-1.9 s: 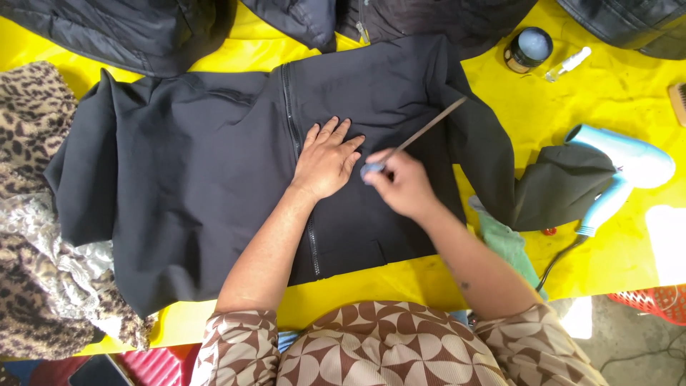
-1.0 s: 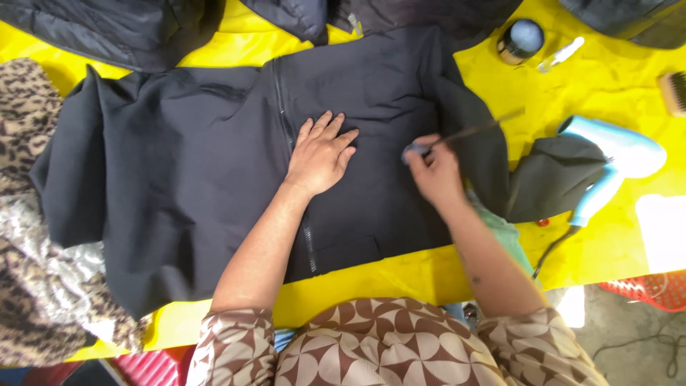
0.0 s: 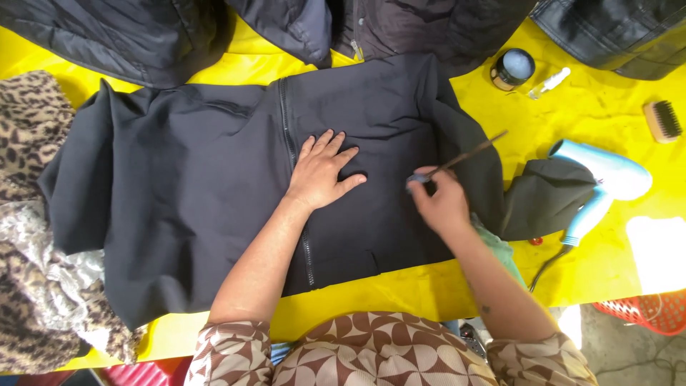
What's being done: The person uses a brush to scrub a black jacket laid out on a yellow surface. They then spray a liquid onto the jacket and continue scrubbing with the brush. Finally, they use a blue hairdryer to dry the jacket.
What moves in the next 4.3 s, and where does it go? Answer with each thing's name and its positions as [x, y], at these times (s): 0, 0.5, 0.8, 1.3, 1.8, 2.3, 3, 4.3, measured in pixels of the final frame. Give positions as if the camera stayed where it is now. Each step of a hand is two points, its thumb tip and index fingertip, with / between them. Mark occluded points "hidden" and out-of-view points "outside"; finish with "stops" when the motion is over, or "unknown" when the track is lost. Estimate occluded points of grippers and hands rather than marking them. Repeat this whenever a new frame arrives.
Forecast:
wooden stick brush with blue cloth tip: [454, 161] [455, 155] [436, 162] [426, 154] [426, 140] [443, 171] [429, 147] [427, 132]
black zip-up jacket: [277, 184] [277, 184] [277, 184] [277, 184] [277, 184] [278, 170] [273, 159] [275, 170]
left hand: [364, 177]/[356, 150] [362, 177]/[356, 150] [360, 177]/[356, 151] [361, 177]/[355, 150] [362, 175]/[356, 150] [356, 136]/[337, 103] [361, 163]/[355, 136] [381, 211]/[362, 155]
right hand: [414, 185]/[419, 174] [412, 179]/[416, 169] [397, 187]/[404, 176] [387, 179]/[392, 170] [390, 168]/[398, 157] [386, 196]/[387, 186] [382, 172]/[387, 160] [378, 160]/[385, 150]

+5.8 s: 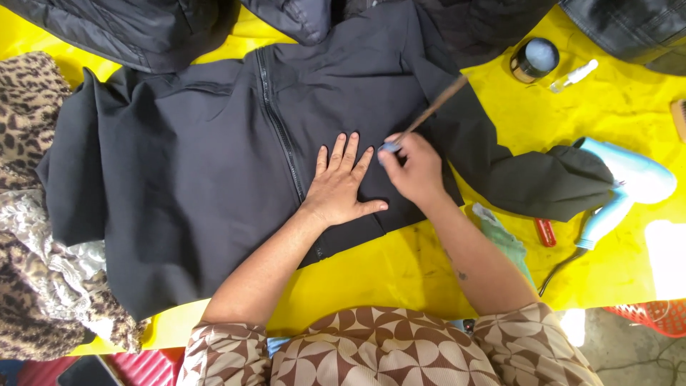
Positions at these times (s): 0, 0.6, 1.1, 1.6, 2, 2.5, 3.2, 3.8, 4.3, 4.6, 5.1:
wooden stick brush with blue cloth tip: [421, 118] [466, 151] [464, 183] stops
small clear and white spray bottle: [576, 75] [576, 75] hidden hidden hidden hidden hidden [576, 80] [502, 130] [416, 174] [431, 172]
right hand: [380, 152]/[388, 139] [438, 201]/[448, 188] [589, 189]/[588, 196] [470, 196]/[480, 207] [491, 206]/[505, 198] [521, 211]/[532, 220] [551, 114]/[566, 109] [564, 82]/[577, 89] [508, 141]/[481, 124] [418, 173]/[407, 137] [417, 175]/[422, 147]

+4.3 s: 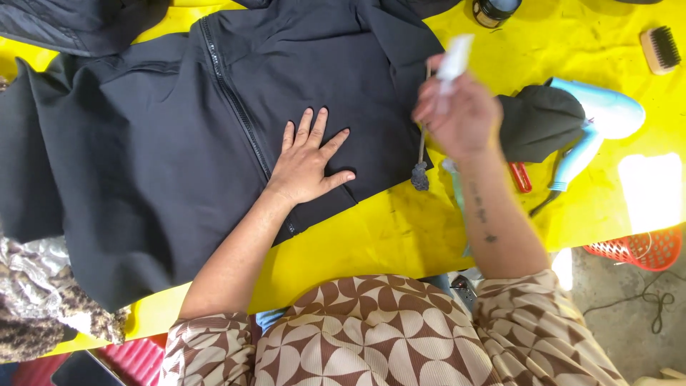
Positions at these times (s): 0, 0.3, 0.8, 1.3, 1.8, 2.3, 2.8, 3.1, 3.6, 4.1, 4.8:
small clear and white spray bottle: [451, 69] [375, 130] [389, 126] [382, 123] [344, 133] [343, 150] [350, 153] [355, 145] [554, 38] [534, 33] [520, 45]
left hand: [355, 172]/[348, 131] [353, 199]/[347, 151] [348, 145]/[326, 107] [322, 130]/[300, 97] [204, 113]/[245, 92] [202, 114]/[243, 93] [200, 115]/[236, 96] [202, 113]/[238, 96] [236, 107]/[253, 97] [248, 106]/[264, 99] [251, 105]/[269, 97]
right hand: [458, 79]/[431, 66] [376, 127]/[364, 92] [377, 131]/[379, 101] [375, 121]/[373, 106] [337, 130]/[333, 113] [336, 150]/[331, 135] [339, 153]/[338, 137] [348, 142]/[345, 130] [537, 38]/[548, 22] [520, 35]/[532, 29] [472, 114]/[476, 116]

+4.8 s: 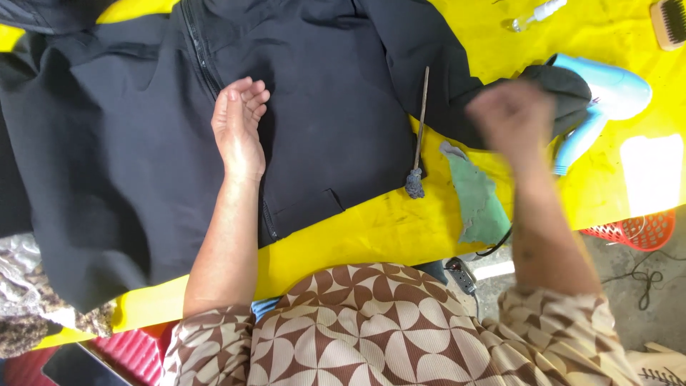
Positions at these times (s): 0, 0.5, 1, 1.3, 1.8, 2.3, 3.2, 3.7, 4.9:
wooden stick brush with blue cloth tip: [420, 135] [420, 135] [420, 135] [412, 135] [369, 117] [384, 89] [361, 92] [351, 92] [329, 116]
left hand: [231, 90]/[251, 81] [222, 107]/[225, 97] [228, 109]/[230, 98] [232, 110]/[232, 100] [253, 116]/[249, 99] [301, 167]/[269, 104] [306, 162]/[264, 108] [305, 159]/[264, 109] [295, 150]/[264, 113]
right hand: [472, 97]/[476, 100] [460, 142]/[465, 147] [452, 153]/[462, 142] [392, 177]/[416, 183] [315, 137]/[313, 130] [331, 100]/[330, 97] [322, 88]/[320, 73] [309, 89]/[312, 78] [285, 114]/[288, 106]

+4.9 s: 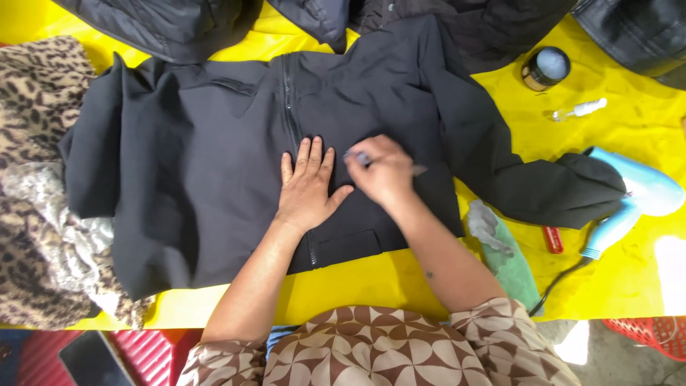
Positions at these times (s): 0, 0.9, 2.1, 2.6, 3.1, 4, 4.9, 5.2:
wooden stick brush with blue cloth tip: [384, 164] [394, 184] [444, 157] [444, 170] [440, 162] [411, 187] [412, 185] [460, 164]
left hand: [352, 188]/[330, 152] [351, 192]/[344, 154] stops
right hand: [348, 156]/[353, 150] [352, 176]/[357, 166] [406, 154]/[415, 148] [409, 161]/[416, 155] [405, 153]/[412, 148] [368, 180]/[374, 170] [369, 181]/[374, 172] [421, 157]/[427, 152]

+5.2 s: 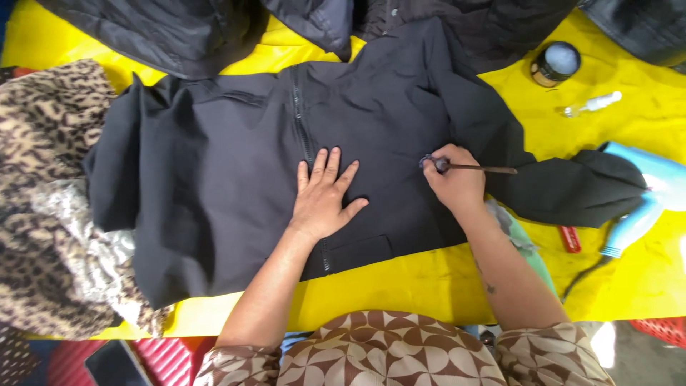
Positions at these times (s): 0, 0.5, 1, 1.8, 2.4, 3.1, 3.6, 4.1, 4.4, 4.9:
wooden stick brush with blue cloth tip: [467, 167] [469, 168] [458, 169] [425, 173] [437, 166] [453, 165] [440, 160] [443, 138] [440, 129] [442, 131]
left hand: [366, 203]/[355, 165] [366, 202]/[355, 164] [367, 201]/[355, 164] [367, 200]/[355, 164] [367, 200]/[355, 164] [379, 199]/[363, 159] [389, 182]/[374, 144] stops
right hand: [428, 162]/[434, 157] [428, 161]/[435, 157] [418, 165]/[426, 158] [377, 176]/[381, 166] [389, 163]/[398, 157] [407, 158]/[418, 153] [387, 160]/[395, 150] [388, 143]/[395, 136] [407, 132]/[416, 127] [402, 135]/[412, 127]

